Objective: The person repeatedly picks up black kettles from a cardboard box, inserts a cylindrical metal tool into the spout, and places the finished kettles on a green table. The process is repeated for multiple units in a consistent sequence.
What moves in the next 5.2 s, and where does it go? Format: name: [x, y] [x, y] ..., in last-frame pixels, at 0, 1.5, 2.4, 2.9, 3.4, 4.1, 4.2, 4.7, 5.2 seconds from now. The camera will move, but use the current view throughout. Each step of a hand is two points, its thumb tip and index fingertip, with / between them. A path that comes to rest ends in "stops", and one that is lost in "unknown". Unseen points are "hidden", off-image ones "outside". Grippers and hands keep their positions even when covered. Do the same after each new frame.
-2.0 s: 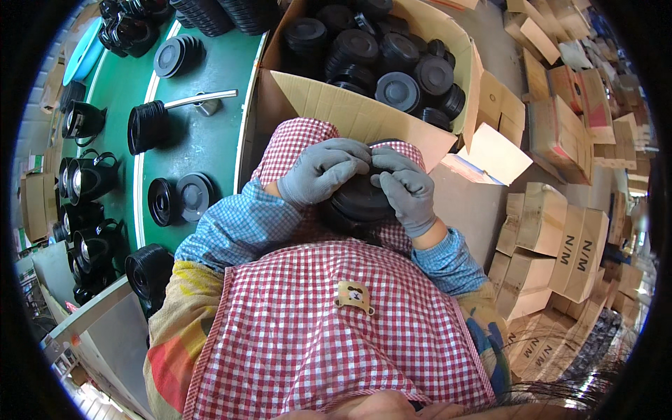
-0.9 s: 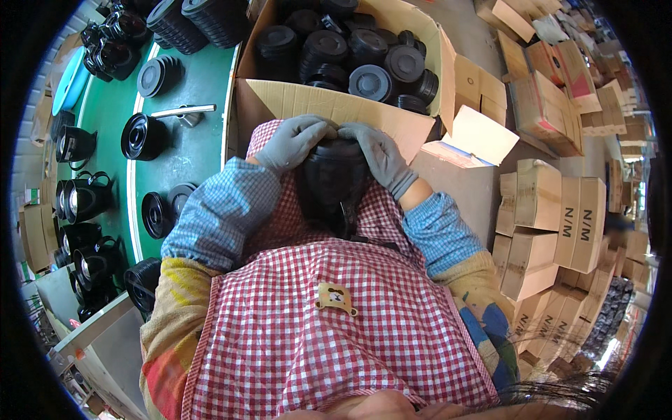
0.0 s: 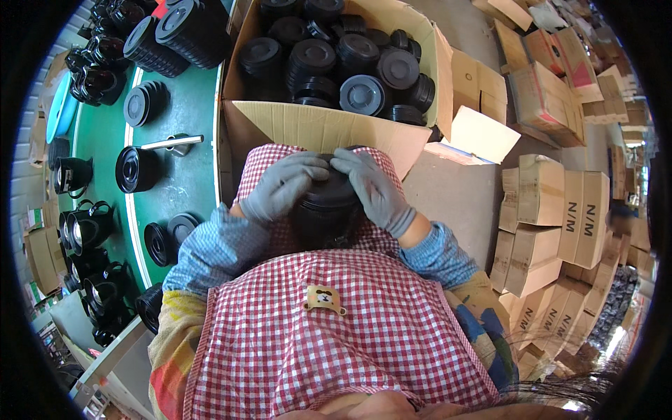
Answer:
round black kettle base: [331, 184] [325, 184] [325, 188] [325, 191] [317, 194] [326, 184] [326, 184] [326, 184] [328, 190]
metal T-handle wrench: [176, 144] [176, 144] [176, 144] [176, 144] [176, 144] [179, 138] [197, 121] [320, 162] [324, 159]
left hand: [309, 180]/[323, 174] [314, 162]/[326, 150] [357, 155]/[354, 148] [338, 174]/[353, 155] [333, 178]/[355, 172] [168, 143]/[170, 139] [187, 130]/[185, 125] [307, 164]/[306, 145] [320, 163]/[324, 157]
right hand: [351, 178]/[334, 160] [339, 214]/[320, 141] [293, 254]/[258, 210] [324, 231]/[289, 206] [326, 228]/[288, 203] [354, 153]/[350, 117] [339, 150]/[332, 102] [349, 157]/[333, 133] [355, 168]/[332, 146]

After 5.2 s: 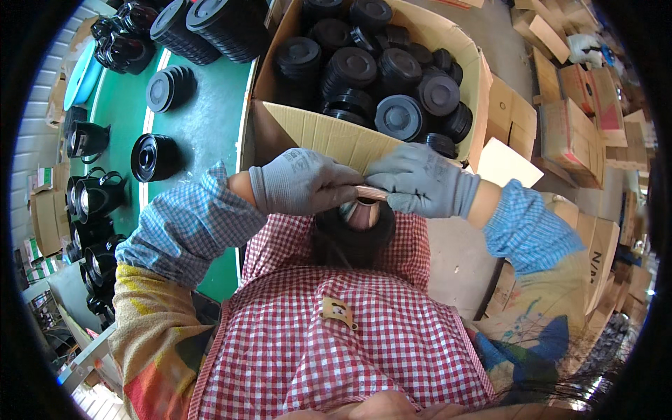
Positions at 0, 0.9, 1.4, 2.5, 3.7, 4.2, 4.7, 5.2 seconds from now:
black kettle: [352, 241] [352, 241] [352, 241] [352, 241] [352, 241] [332, 212] [103, 109] [115, 82]
round black kettle base: [355, 218] [333, 204] [356, 200] [362, 228] [347, 203] [339, 176] [151, 106] hidden
metal T-handle wrench: [362, 201] [335, 179] [369, 188] [374, 210] [357, 184] [405, 259] [419, 254] [355, 151]
left hand: [353, 195]/[356, 185] [412, 257]/[412, 233] [344, 264]/[337, 260] [359, 204]/[353, 198] [372, 130]/[378, 118] [300, 250]/[304, 249] [121, 141]/[122, 135] [118, 85]/[120, 89]
right hand: [387, 205]/[367, 176] [401, 132]/[328, 154] [378, 200]/[382, 187] [381, 218]/[364, 179] [359, 224]/[374, 224] [411, 258]/[408, 264] [415, 267]/[449, 218] [372, 196]/[369, 141]

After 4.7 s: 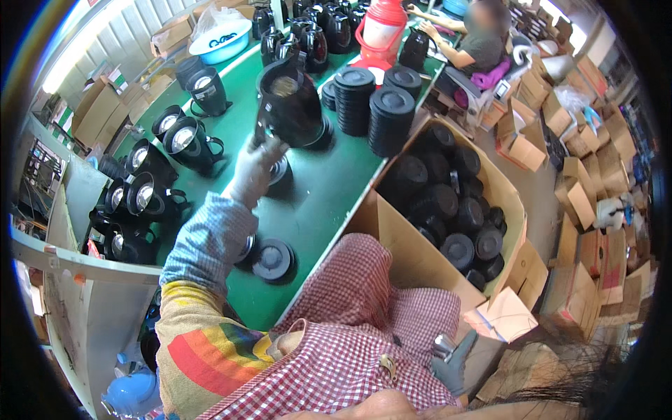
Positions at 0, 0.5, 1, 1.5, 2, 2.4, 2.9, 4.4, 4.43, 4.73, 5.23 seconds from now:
black kettle: [292, 105] [259, 78] [263, 73] stops
metal T-handle wrench: [446, 346] [443, 262] [340, 181] [344, 186] stops
black kettle: [208, 92] [208, 92] [203, 91] [249, 59] [423, 289] [416, 300] [409, 313] [399, 328] stops
round black kettle base: [273, 170] [273, 170] [273, 170] [273, 170] [273, 170] [273, 170] [242, 165] [425, 314] stops
left hand: [276, 140]/[275, 135] [256, 82]/[253, 87] [208, 97]/[201, 87] [275, 89]/[266, 70] [423, 332]/[432, 321] [418, 340]/[421, 331] [230, 175]/[223, 167] [424, 300]/[433, 301] [424, 300]/[433, 301] [421, 300]/[433, 297] [415, 311]/[429, 299]
right hand: [433, 359]/[469, 329] [433, 296]/[446, 259] [356, 212]/[351, 181] [389, 199]/[399, 159] [440, 298]/[427, 279] [424, 302]/[417, 281] [483, 277]/[476, 262] [430, 314]/[430, 313] [430, 313]/[430, 312] [436, 306]/[428, 305] [436, 308]/[438, 287]

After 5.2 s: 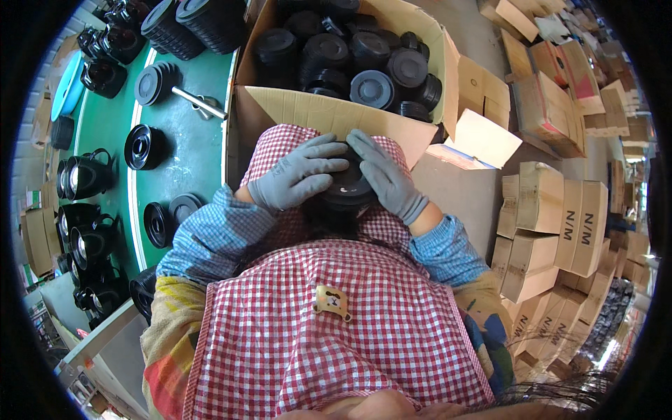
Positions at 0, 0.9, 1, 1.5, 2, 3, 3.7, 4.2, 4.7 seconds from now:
black kettle: [338, 210] [335, 210] [336, 213] [336, 213] [330, 213] [317, 221] [325, 212] [332, 204] hidden
left hand: [331, 184]/[347, 161] [323, 156]/[338, 144] [325, 172]/[334, 152] [326, 178]/[334, 155] [323, 159]/[338, 147] [365, 154]/[366, 142] [387, 155]/[380, 148] [366, 165]/[375, 146] [366, 154]/[361, 145]
right hand: [362, 166]/[352, 140] [350, 180]/[340, 135] [350, 166]/[342, 131] [351, 169]/[346, 132] [349, 179]/[340, 136] [327, 227]/[297, 182] [319, 218]/[290, 192] [333, 212]/[305, 186] [315, 223]/[286, 202]

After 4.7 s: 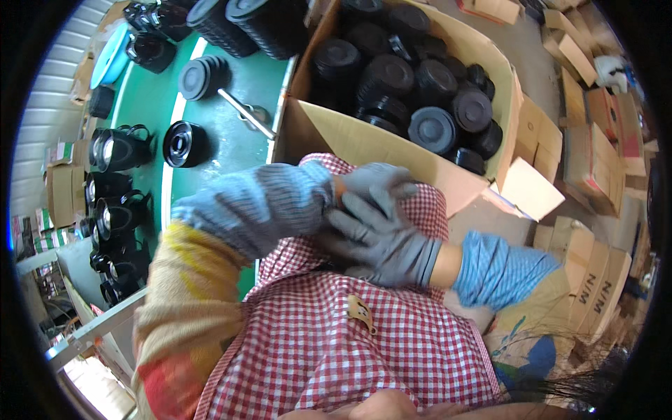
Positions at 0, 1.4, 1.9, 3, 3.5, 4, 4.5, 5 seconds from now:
metal T-handle wrench: [250, 115] [394, 219] [402, 225] [396, 215] [387, 215] [396, 218] [382, 223] [381, 212]
round black kettle base: hidden [394, 250] [399, 243] [399, 246] [375, 230] [378, 212] [384, 216] [392, 233]
left hand: [414, 209]/[411, 196] [394, 247]/[377, 236] [405, 236]/[385, 232] [396, 200]/[409, 182] [450, 272]/[450, 258] [404, 301]/[405, 286] [355, 231]/[372, 191] [370, 220]/[389, 198]
right hand: [349, 274]/[325, 247] [414, 212]/[392, 198] [410, 233]/[379, 190] [447, 248]/[389, 199] [418, 170]/[371, 165] [394, 179]/[397, 186] [400, 220]/[412, 187] [394, 220]/[422, 206]

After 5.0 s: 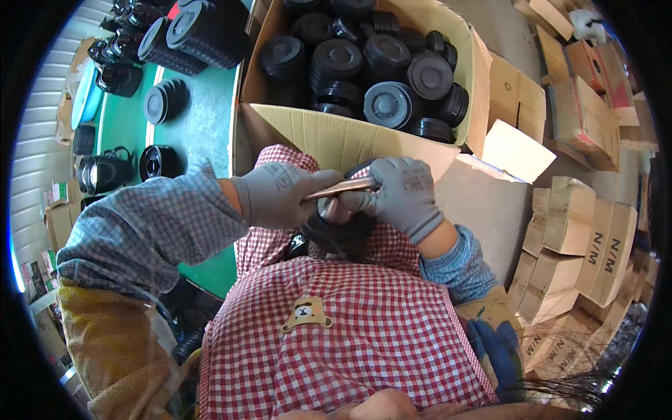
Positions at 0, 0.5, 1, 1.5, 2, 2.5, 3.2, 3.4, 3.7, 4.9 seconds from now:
metal T-handle wrench: [338, 195] [394, 113] [395, 102] [230, 140] [246, 150] [225, 150] [209, 147] stops
black kettle: [338, 233] [338, 233] [270, 188] [113, 112] [132, 70] stops
round black kettle base: [340, 215] [336, 203] [292, 234] hidden hidden hidden hidden hidden hidden hidden
black kettle: [107, 172] [107, 172] [107, 172] [107, 172] [107, 172] [105, 167] [178, 216] [298, 240] [335, 244] [322, 229]
round black kettle base: [153, 164] [153, 164] [153, 164] [153, 164] [153, 164] [153, 164] [153, 164] [153, 164] [153, 164] [312, 134]
left hand: [318, 205]/[337, 180] [282, 228]/[292, 206] [248, 233]/[243, 220] [116, 116]/[118, 116] [135, 73]/[138, 76] [109, 169]/[98, 162] [177, 231]/[162, 224] [268, 219]/[277, 209] [311, 203]/[339, 189] [271, 183]/[278, 163]
right hand: [343, 202]/[377, 182] [420, 150]/[419, 153] [408, 129]/[403, 137] [237, 145]/[242, 134] [314, 134]/[316, 121] [228, 150]/[217, 135] [248, 170]/[247, 108] [338, 207]/[337, 160] [363, 245]/[370, 218] [337, 141]/[337, 108]

